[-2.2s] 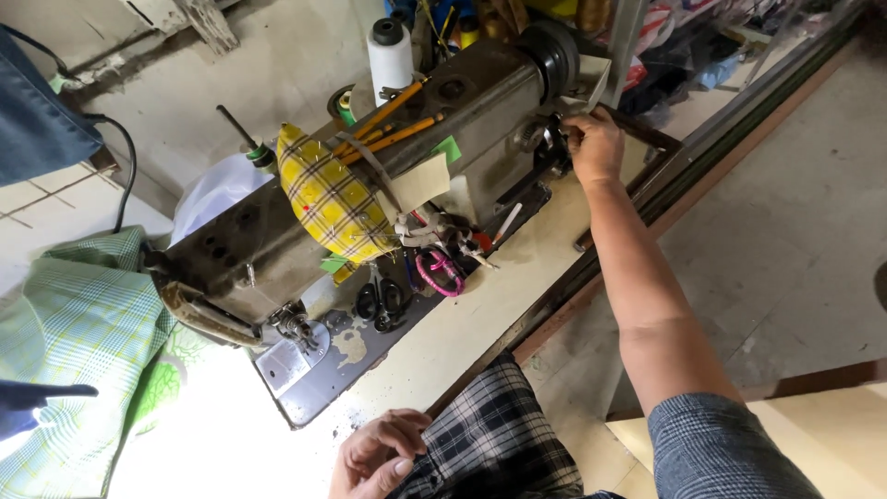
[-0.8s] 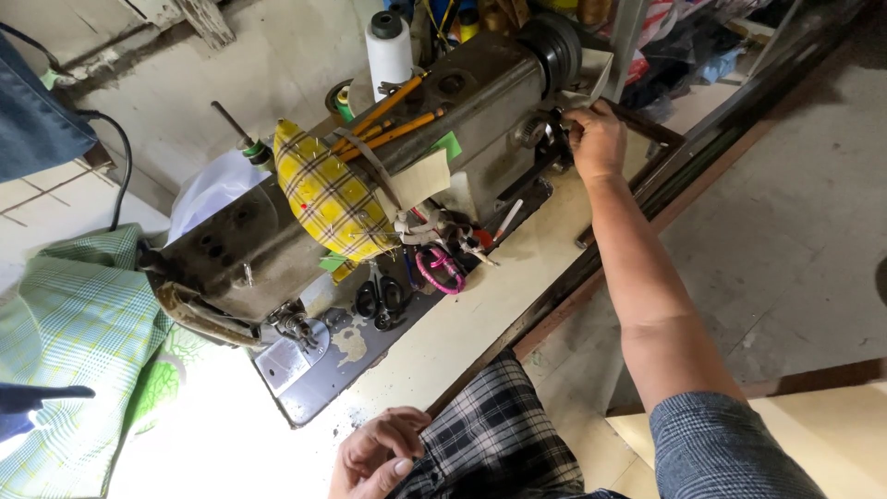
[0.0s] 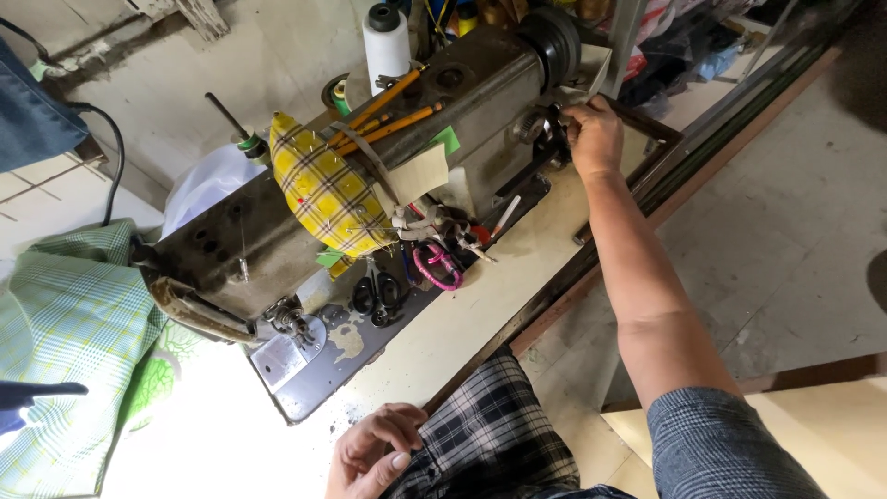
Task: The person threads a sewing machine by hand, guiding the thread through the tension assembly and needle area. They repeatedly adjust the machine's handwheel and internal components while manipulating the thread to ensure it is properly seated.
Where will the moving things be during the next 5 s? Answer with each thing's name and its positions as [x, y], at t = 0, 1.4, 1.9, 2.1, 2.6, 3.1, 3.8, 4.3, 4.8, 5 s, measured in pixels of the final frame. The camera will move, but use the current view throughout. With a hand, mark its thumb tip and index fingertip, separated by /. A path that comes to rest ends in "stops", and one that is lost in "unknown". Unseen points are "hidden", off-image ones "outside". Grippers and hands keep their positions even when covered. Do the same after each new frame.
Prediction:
left hand: [408, 456]/[409, 454] [403, 451]/[396, 450] [398, 439]/[389, 432] [384, 425]/[372, 411] [364, 417]/[353, 412] [383, 418]/[377, 417] [388, 428]/[382, 431] [392, 426]/[386, 430] stops

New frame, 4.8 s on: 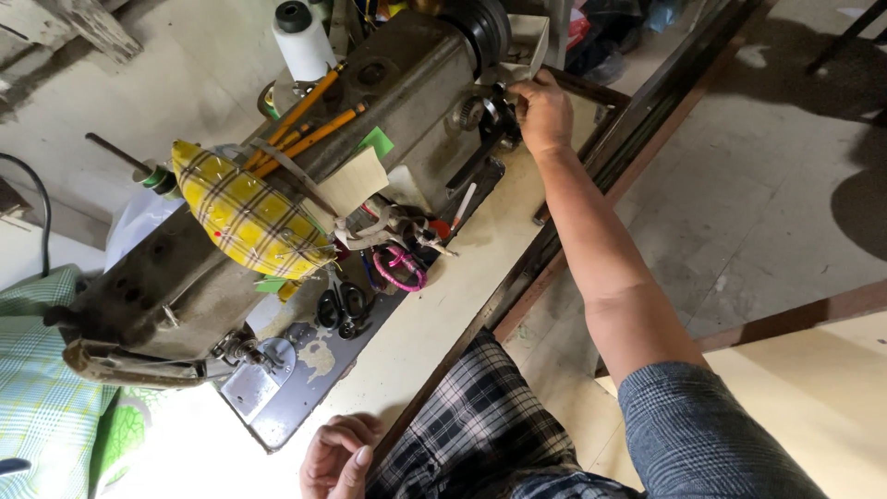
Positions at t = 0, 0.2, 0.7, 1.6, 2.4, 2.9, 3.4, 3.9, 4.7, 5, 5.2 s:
left hand: [365, 451]/[362, 455] [367, 452]/[362, 456] [368, 453]/[361, 458] [370, 450]/[366, 454] [378, 478]/[379, 472] [375, 471]/[373, 469] [377, 472]/[374, 469] stops

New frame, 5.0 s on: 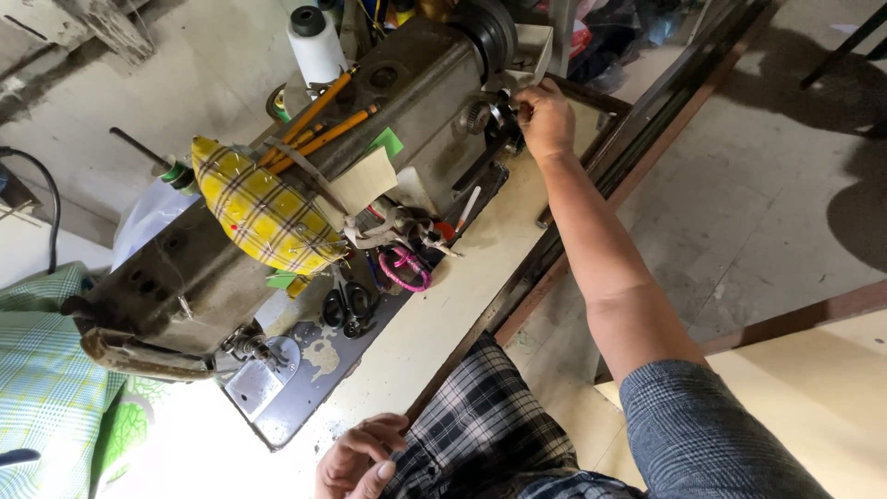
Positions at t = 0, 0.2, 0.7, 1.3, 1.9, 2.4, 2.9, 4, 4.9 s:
left hand: [391, 465]/[388, 463] [393, 465]/[387, 463] [392, 466]/[387, 462] [393, 462]/[388, 460] [394, 461]/[389, 458] [394, 460]/[389, 458] [395, 462]/[390, 460] [399, 464]/[392, 460] [390, 492]/[390, 476]

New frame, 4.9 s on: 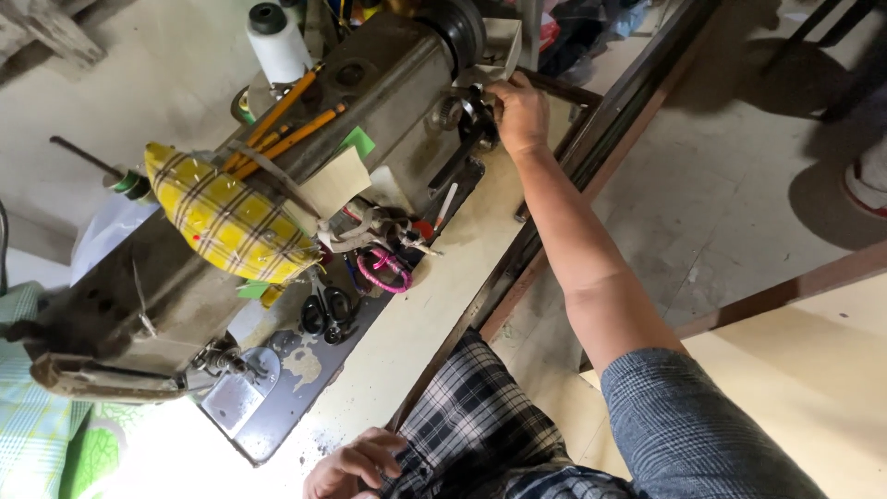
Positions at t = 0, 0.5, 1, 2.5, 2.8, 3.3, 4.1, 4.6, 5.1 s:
left hand: outside/[380, 483] [381, 481]/[378, 479] [386, 482]/[379, 478] [388, 491]/[353, 467] [390, 491]/[383, 482] [388, 487]/[383, 480] stops

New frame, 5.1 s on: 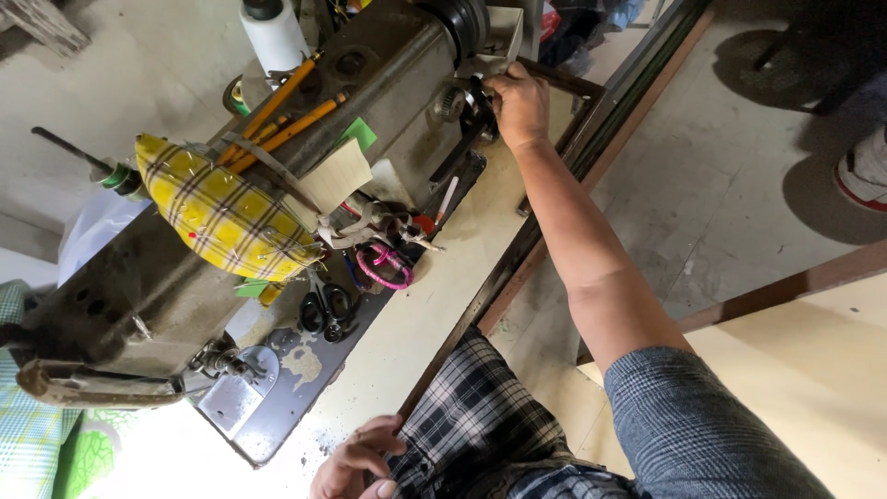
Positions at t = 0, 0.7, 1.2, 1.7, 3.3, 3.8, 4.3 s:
left hand: [393, 490]/[386, 473] [393, 487]/[386, 473] [395, 486]/[389, 473] [395, 484]/[389, 471] [353, 495]/[327, 443] unknown
right hand: [501, 100]/[484, 83] [506, 92]/[483, 80] [504, 93]/[482, 78] [504, 90]/[481, 79] [493, 97]/[483, 88] [504, 87]/[496, 77] [486, 71]/[484, 74]

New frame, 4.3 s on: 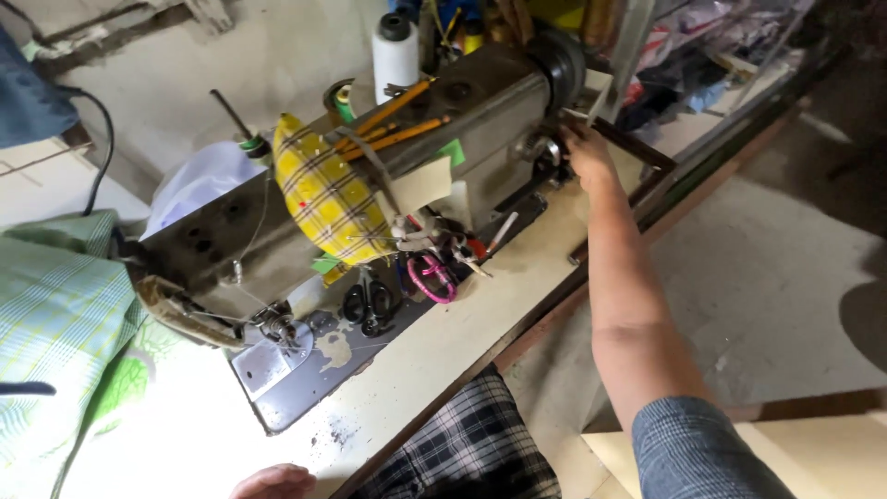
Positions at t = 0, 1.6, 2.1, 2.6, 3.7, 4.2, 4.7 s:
small black scissors: [366, 299] [366, 299] [366, 299] hidden [432, 378] [378, 365] [369, 336]

